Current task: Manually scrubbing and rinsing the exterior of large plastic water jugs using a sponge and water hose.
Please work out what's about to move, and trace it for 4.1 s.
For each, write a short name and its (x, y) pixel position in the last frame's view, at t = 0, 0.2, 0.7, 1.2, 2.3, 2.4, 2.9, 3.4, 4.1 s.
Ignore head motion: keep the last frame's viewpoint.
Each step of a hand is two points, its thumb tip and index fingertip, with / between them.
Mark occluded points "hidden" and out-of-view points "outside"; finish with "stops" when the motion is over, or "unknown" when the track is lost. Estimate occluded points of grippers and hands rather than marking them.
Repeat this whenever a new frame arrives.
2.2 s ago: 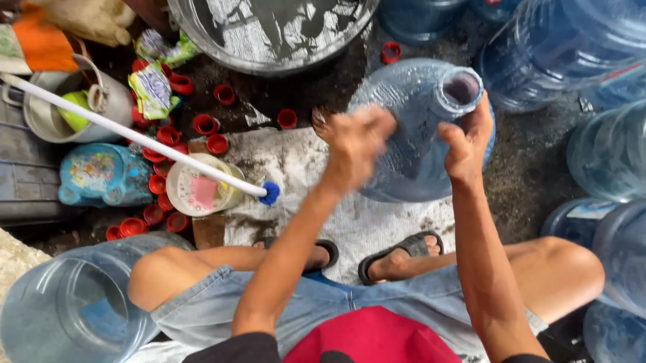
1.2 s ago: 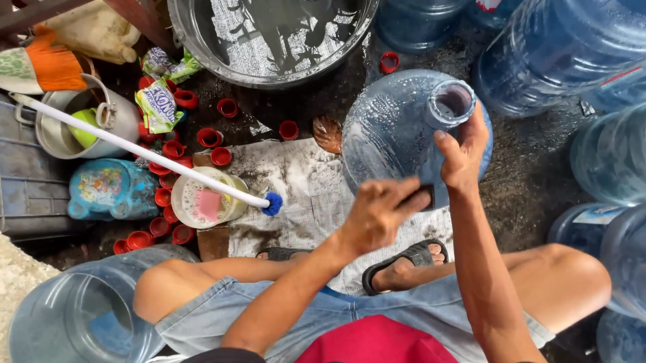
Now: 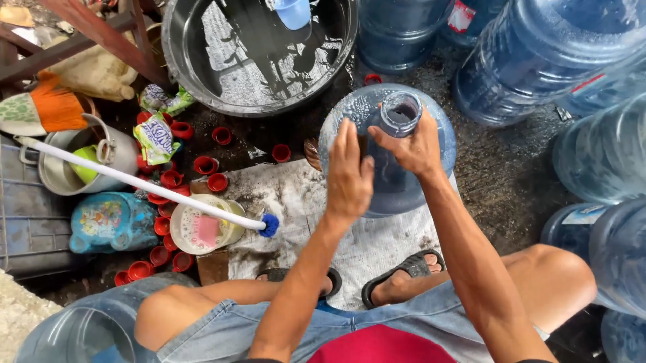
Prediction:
large blue plastic water jug: (389, 149) (392, 141) (380, 140) (382, 136) (386, 139) (387, 139) (389, 144) (396, 143) (392, 139)
dark soapy scrubbing sponge: (361, 149) (341, 115) (321, 108) (315, 119) (320, 161) (342, 192) (343, 186) (345, 190) (328, 117)
left hand: (365, 154)/(354, 120) (353, 127)/(338, 100) (332, 117)/(317, 92) (315, 118)/(308, 101) (324, 154)/(303, 141) (338, 181)/(314, 168) (346, 172)/(315, 153) (346, 171)/(317, 153) (339, 121)/(325, 99)
right hand: (365, 132)/(383, 108) (363, 118)/(388, 102) (357, 111)/(391, 102) (366, 107)/(396, 95) (370, 115)/(395, 96) (370, 116)/(397, 98) (373, 126)/(390, 103) (392, 130)/(394, 105) (389, 125)/(393, 101)

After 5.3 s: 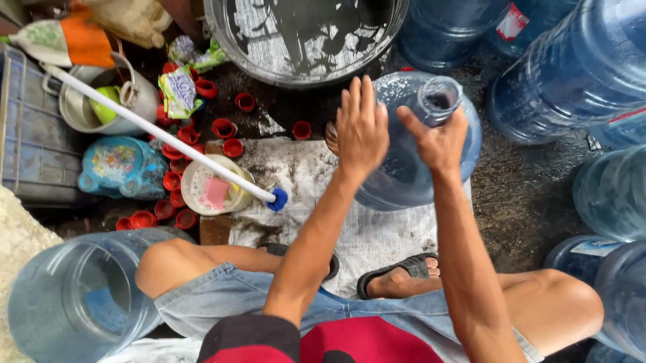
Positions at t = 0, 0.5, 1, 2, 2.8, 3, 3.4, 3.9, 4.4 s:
large blue plastic water jug: (412, 140) (407, 142) (401, 147) (403, 135) (399, 138) (399, 144) (399, 139) (407, 136) (407, 136)
dark soapy scrubbing sponge: hidden hidden (395, 117) (343, 109) (344, 181) (327, 136) (334, 151) (338, 154) (346, 174)
left hand: (383, 113)/(369, 82) (374, 121)/(369, 84) (394, 105)/(389, 79) (354, 120)/(335, 93) (346, 172)/(323, 156) (328, 129)/(314, 112) (342, 146)/(320, 127) (341, 152)/(326, 134) (354, 171)/(331, 148)
right hand: (399, 113)/(420, 98) (390, 112)/(425, 103) (395, 122)/(414, 109) (396, 107)/(422, 96) (390, 106)/(420, 103) (389, 108)/(419, 101) (392, 97)/(432, 92) (404, 102)/(445, 99) (400, 112)/(439, 103)

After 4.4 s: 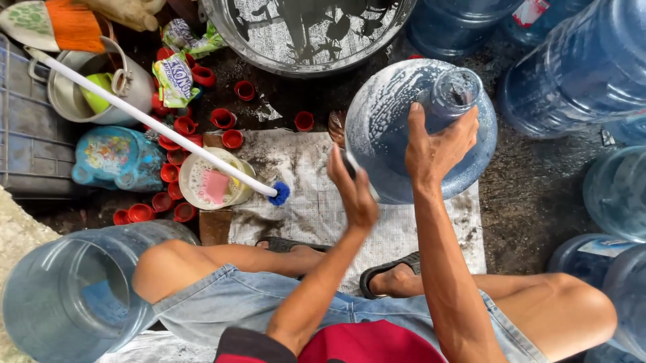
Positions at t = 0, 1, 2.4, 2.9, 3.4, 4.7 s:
dark soapy scrubbing sponge: (355, 169) hidden (353, 152) (351, 149) (344, 127) (370, 194)
left hand: (364, 166)/(340, 143) (387, 161)/(386, 128) (353, 138)/(338, 116) (356, 141)/(337, 120) (350, 124)/(336, 99) (383, 189)/(352, 165)

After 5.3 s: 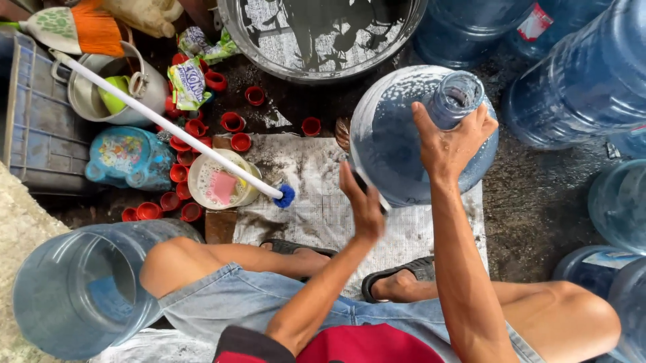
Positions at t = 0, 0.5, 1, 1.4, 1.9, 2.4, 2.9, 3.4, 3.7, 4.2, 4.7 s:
dark soapy scrubbing sponge: (366, 189) (373, 195) (386, 202) (349, 128) (348, 113) (359, 88) hidden hidden hidden hidden hidden
left hand: (374, 182)/(348, 159) (379, 190)/(350, 170) (393, 200)/(357, 175) (360, 131)/(337, 105) (358, 111)/(339, 88) (367, 93)/(350, 68) (376, 92)/(361, 61) (396, 80)/(385, 52) (394, 159)/(399, 113) (403, 105)/(404, 74) (419, 51)/(417, 40)
right hand: (412, 103)/(456, 92) (413, 103)/(456, 98) (410, 102)/(455, 99) (413, 103)/(454, 99) (412, 101)/(454, 96) (413, 105)/(455, 101) (412, 105)/(453, 107) (420, 107)/(453, 102) (418, 109)/(450, 104) (415, 110)/(444, 105) (420, 105)/(450, 105)

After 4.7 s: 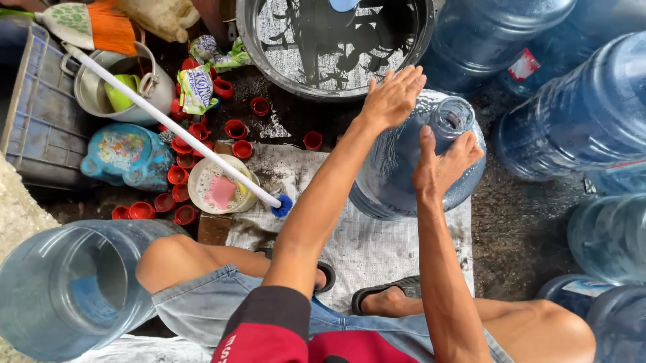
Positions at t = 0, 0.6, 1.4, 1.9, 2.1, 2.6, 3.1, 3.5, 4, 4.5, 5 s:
large blue plastic water jug: (416, 154) (415, 158) (421, 169) (426, 169) (424, 164) (422, 164) (417, 168) (421, 169) (421, 165) stops
left hand: (422, 81)/(419, 71) (397, 143)/(390, 109) (391, 153)/(385, 119) (388, 155)/(377, 119) (420, 201)/(428, 161) (414, 199)/(416, 160) (409, 196)/(412, 156) (403, 190)/(405, 147) (404, 202)/(412, 159) (395, 200)/(401, 162) (382, 199)/(358, 166)
right hand: (422, 130)/(448, 132) (415, 128)/(444, 130) (414, 141)/(450, 129) (411, 145)/(446, 134) (413, 146)/(447, 132) (414, 145)/(440, 131) (410, 141)/(434, 137) (414, 139)/(442, 142) (413, 142)/(442, 145) (415, 136)/(445, 134) (416, 136)/(444, 132)

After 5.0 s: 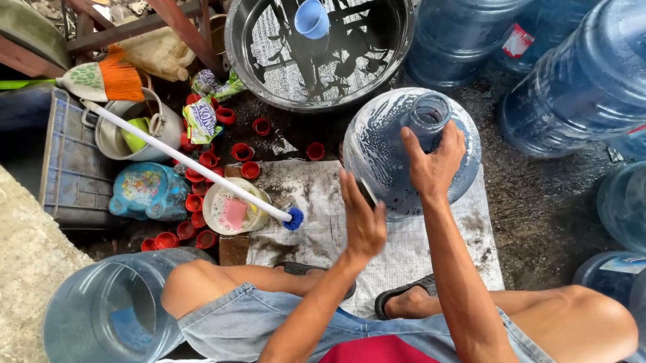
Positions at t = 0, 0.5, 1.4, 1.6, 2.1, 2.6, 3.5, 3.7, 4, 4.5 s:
large blue plastic water jug: (411, 153) (409, 151) (394, 149) (397, 151) (399, 144) stops
dark soapy scrubbing sponge: (366, 193) (354, 190) (331, 145) (340, 167) (341, 136) (345, 116) hidden hidden hidden (367, 192)
left hand: (376, 195)/(349, 165) (357, 181)/(332, 164) (332, 138)/(317, 121) (343, 160)/(323, 140) (346, 136)/(328, 113) (355, 126)/(336, 94) (387, 169)/(380, 135) (366, 109)/(356, 79) (376, 175)/(370, 141) (371, 190)/(349, 162)
right hand: (399, 127)/(429, 120) (397, 125)/(430, 115) (383, 118)/(429, 115) (386, 119)/(426, 113) (386, 117)/(424, 104) (389, 115)/(427, 103) (388, 124)/(426, 107) stops

